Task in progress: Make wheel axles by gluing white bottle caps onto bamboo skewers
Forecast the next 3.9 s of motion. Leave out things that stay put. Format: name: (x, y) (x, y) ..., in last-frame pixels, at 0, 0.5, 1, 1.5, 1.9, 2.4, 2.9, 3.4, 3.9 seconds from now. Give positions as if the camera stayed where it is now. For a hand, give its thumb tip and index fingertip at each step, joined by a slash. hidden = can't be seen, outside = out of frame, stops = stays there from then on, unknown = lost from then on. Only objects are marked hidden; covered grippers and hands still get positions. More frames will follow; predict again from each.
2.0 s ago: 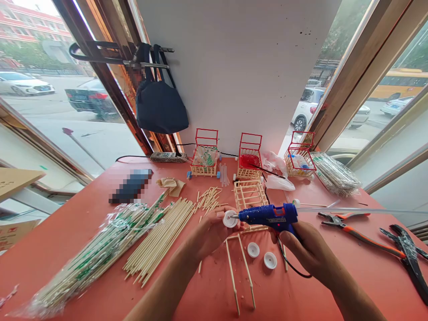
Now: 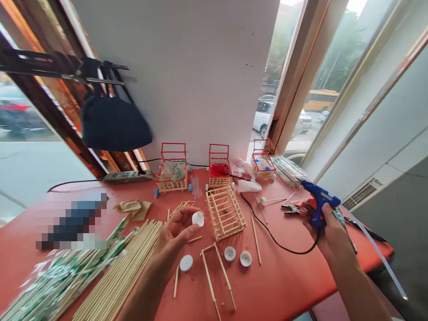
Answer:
blue hot glue gun: (322, 199) (321, 210) (309, 212) (301, 210) stops
white bottle cap with hole: (198, 218) (203, 223) (205, 221) (212, 224) (218, 226) (219, 229) (232, 220) (237, 214) (238, 212)
left hand: (199, 222)/(197, 213) (206, 225)/(203, 216) (207, 230)/(206, 215) (210, 233)/(210, 215) (216, 234)/(209, 224) (216, 237)/(212, 222) (216, 233)/(209, 218) (213, 230)/(212, 229) (211, 230)/(213, 230)
right hand: (319, 198)/(310, 201) (314, 207)/(308, 211) (309, 213)/(304, 209) (296, 216)/(291, 217) (231, 223)/(220, 217) (224, 225)/(214, 226) (237, 217)/(226, 220) (241, 214)/(237, 208) (241, 214)/(240, 207)

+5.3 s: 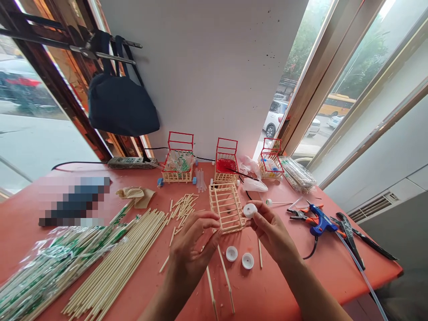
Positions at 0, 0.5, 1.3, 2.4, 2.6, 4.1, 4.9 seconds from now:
white bottle cap with hole: (250, 210) (246, 215) (241, 224) (229, 231) (231, 235) (258, 219) (255, 221)
left hand: (215, 227)/(220, 230) (213, 230)/(218, 238) (227, 233)/(224, 220) (228, 234)/(229, 224) (232, 237)/(231, 228) (224, 233)/(232, 229) (224, 232)/(230, 231)
right hand: (252, 212)/(246, 205) (252, 213)/(244, 213) (247, 220)/(235, 216) (228, 239)/(227, 226) (229, 242)/(230, 230) (257, 220)/(259, 216) (254, 222)/(253, 218)

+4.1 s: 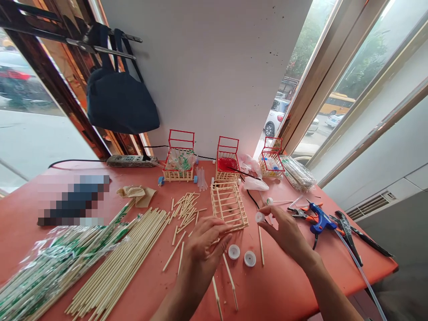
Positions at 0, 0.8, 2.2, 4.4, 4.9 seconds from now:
white bottle cap with hole: (260, 218) (256, 219) (243, 235) (209, 212) (208, 209)
left hand: (228, 233)/(235, 229) (228, 231)/(233, 231) (240, 242)/(241, 228) (210, 216)/(206, 208) (208, 215)/(207, 205)
right hand: (259, 219)/(260, 215) (255, 221)/(254, 217) (248, 236)/(246, 221) unknown

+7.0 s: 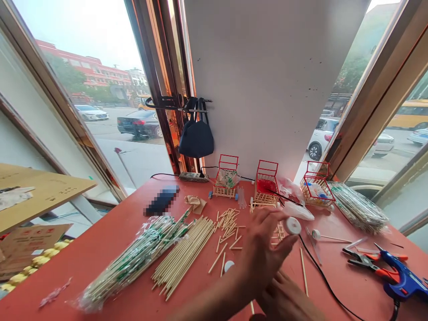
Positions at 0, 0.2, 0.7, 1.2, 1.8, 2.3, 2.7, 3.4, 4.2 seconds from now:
white bottle cap with hole: (294, 226) (268, 224) (261, 225) (274, 246) (280, 251) (283, 253) (289, 245) (290, 246) (294, 242)
left hand: (297, 236)/(294, 220) (269, 229)/(267, 219) (264, 229)/(259, 220) (277, 252)/(273, 238) (279, 255)/(283, 240) (280, 255)/(283, 249) (263, 241)/(265, 248) (284, 277)/(286, 294) (289, 275)/(290, 280)

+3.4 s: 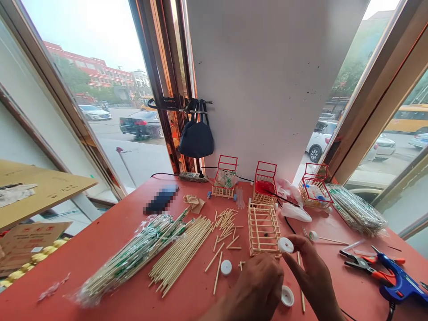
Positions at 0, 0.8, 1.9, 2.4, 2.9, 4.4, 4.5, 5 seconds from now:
white bottle cap with hole: (286, 245) (289, 241) (291, 240) (288, 237) (296, 234) (274, 252) (274, 252) (268, 250)
left hand: (278, 274)/(279, 290) (283, 272)/(284, 278) (289, 270)/(297, 271) unknown
right hand: (284, 248)/(285, 240) (287, 244)/(288, 237) (289, 243)/(291, 238) (288, 240)/(290, 236) (293, 239)/(295, 232) (271, 259)/(275, 250) (271, 258)/(275, 250) (264, 254)/(267, 245)

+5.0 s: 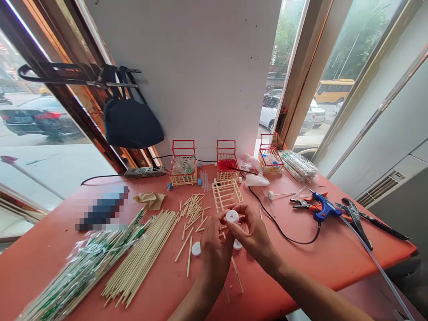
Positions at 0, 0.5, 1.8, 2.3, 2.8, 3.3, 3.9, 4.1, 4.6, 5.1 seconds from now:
white bottle cap with hole: (232, 217) (231, 217) (238, 223) (242, 222) (243, 223) (243, 224) (244, 229) (247, 228) (252, 219) (247, 232)
left hand: (234, 221)/(231, 213) (234, 222)/(235, 212) (243, 228)/(241, 215) (243, 224)/(248, 217) (243, 226)/(240, 221) (244, 228)/(240, 223) (243, 229)/(238, 223) (240, 225)/(241, 224) (241, 224)/(241, 225) (246, 232)/(241, 230)
right hand: (229, 221)/(231, 213) (237, 220)/(232, 214) (242, 227)/(242, 219) (242, 227)/(240, 221) (243, 228)/(244, 223) (242, 231)/(241, 221) (243, 236)/(238, 224) (246, 235)/(243, 226) (253, 222)/(243, 223) (246, 242)/(244, 230)

